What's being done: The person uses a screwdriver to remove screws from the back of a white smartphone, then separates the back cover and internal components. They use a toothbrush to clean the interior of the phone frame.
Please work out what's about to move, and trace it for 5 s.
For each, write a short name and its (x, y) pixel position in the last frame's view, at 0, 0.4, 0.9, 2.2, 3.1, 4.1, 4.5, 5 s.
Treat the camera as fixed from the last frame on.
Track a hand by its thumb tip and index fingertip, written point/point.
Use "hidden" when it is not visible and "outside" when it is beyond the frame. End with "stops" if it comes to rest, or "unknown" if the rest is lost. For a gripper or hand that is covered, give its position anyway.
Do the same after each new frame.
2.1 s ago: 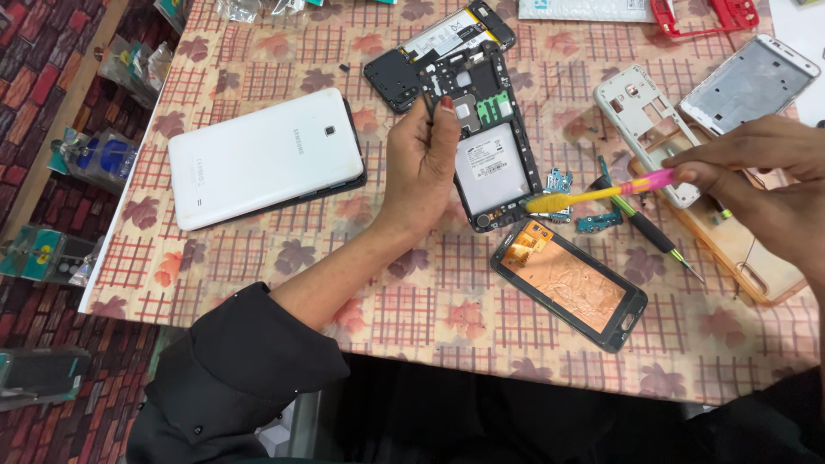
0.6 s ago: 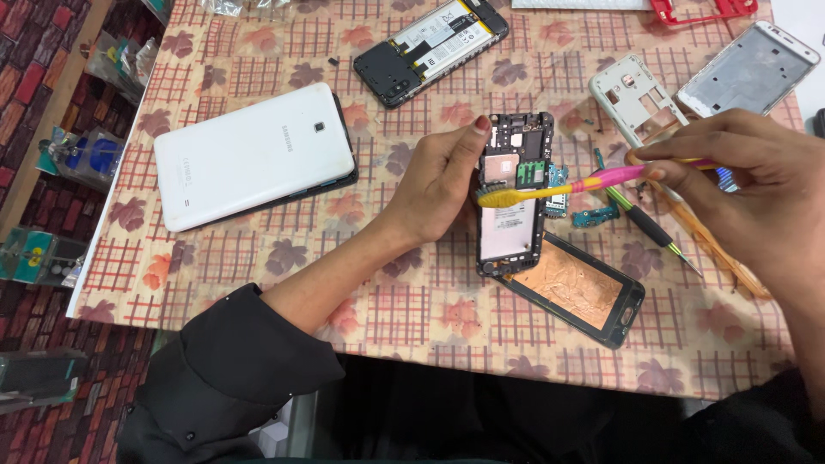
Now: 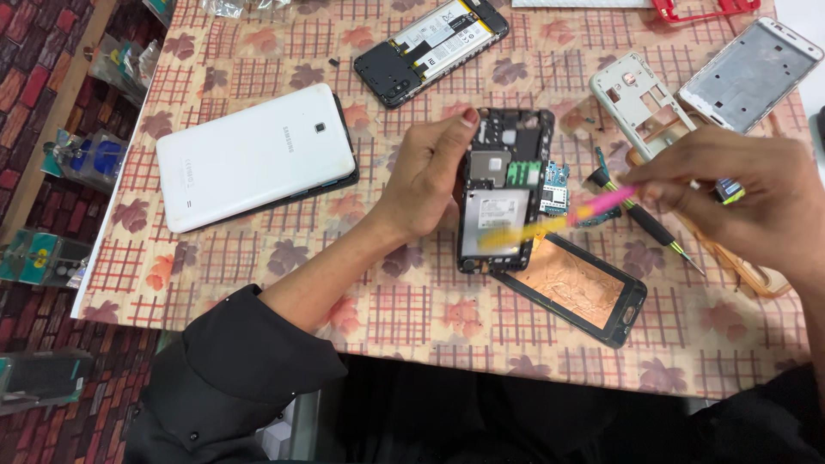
black phone inner frame: (505, 189) (496, 188) (473, 171) (450, 168) (474, 186) (473, 224) (438, 175) (453, 172)
yellow and pink toothbrush: (590, 209) (600, 165) (599, 190) (528, 246) (597, 205) (594, 217) (596, 165) (570, 174)
left hand: (467, 116)/(477, 170) (462, 117)/(463, 163) (447, 92)/(480, 128) (438, 92)/(461, 140) (459, 115)/(472, 152) (487, 160)/(490, 187) (443, 92)/(466, 131) (437, 96)/(461, 103)
right hand: (643, 187)/(629, 176) (657, 163)/(645, 162) (663, 177)/(649, 174) (591, 240)/(584, 234) (658, 191)/(641, 182) (648, 213)/(622, 217) (651, 188)/(631, 195) (630, 190)/(612, 180)

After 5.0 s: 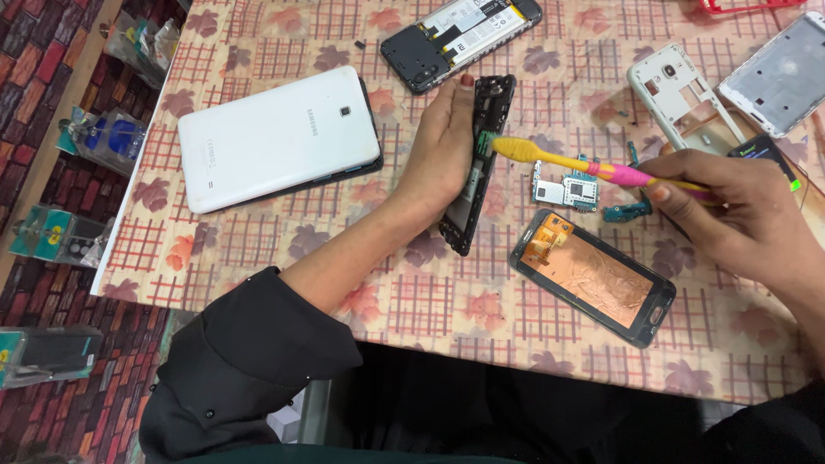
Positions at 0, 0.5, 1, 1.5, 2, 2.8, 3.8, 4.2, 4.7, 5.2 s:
black phone inner frame: (480, 164) (508, 155) (498, 180) (491, 188) (494, 194) (496, 195) (488, 197) (481, 177) stops
yellow and pink toothbrush: (601, 170) (589, 203) (604, 177) (582, 222) (599, 157) (590, 219) (586, 252) (586, 240) (583, 251) (572, 252)
left hand: (468, 85)/(492, 93) (485, 81)/(480, 97) (515, 122)/(528, 93) (459, 68)/(515, 123) (450, 92)/(520, 137) (505, 100)/(527, 119) (506, 101)/(515, 118) (496, 86)/(496, 113) (492, 85)/(492, 115) (506, 92)/(493, 119)
right hand: (665, 189)/(646, 178) (654, 209)/(632, 203) (661, 190)/(644, 176) (644, 211)/(609, 208) (653, 176)/(648, 163) (654, 216)/(635, 224) (651, 239)/(632, 224) (657, 228)/(644, 204) (644, 236)/(633, 213) (638, 239)/(629, 220)

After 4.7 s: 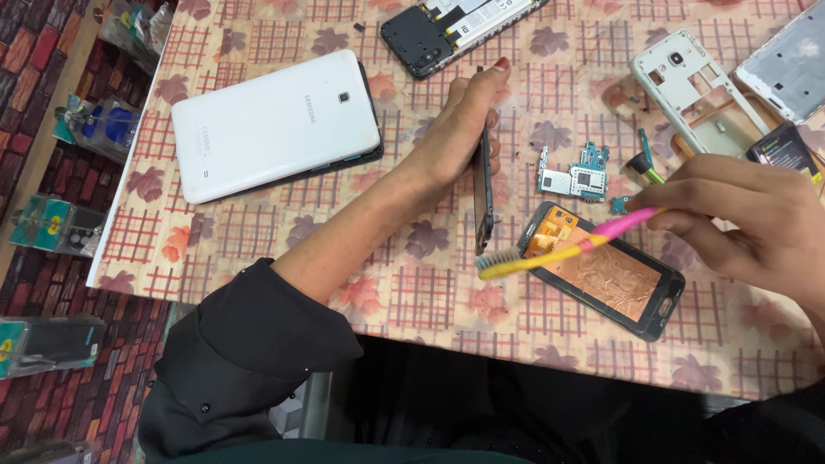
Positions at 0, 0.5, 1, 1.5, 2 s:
black phone inner frame: (483, 168) (487, 163) (481, 172) (506, 185) (511, 193)
yellow and pink toothbrush: (592, 242) (580, 243) (588, 194) (578, 246) (597, 226)
left hand: (499, 66)/(498, 100) (514, 74)/(499, 104) (504, 84)/(543, 105) (486, 74)/(530, 124) (475, 79)/(540, 126)
right hand: (657, 227)/(646, 203) (650, 230)/(641, 211) (655, 195)/(644, 189) (661, 219)/(637, 228) (658, 219)/(639, 212)

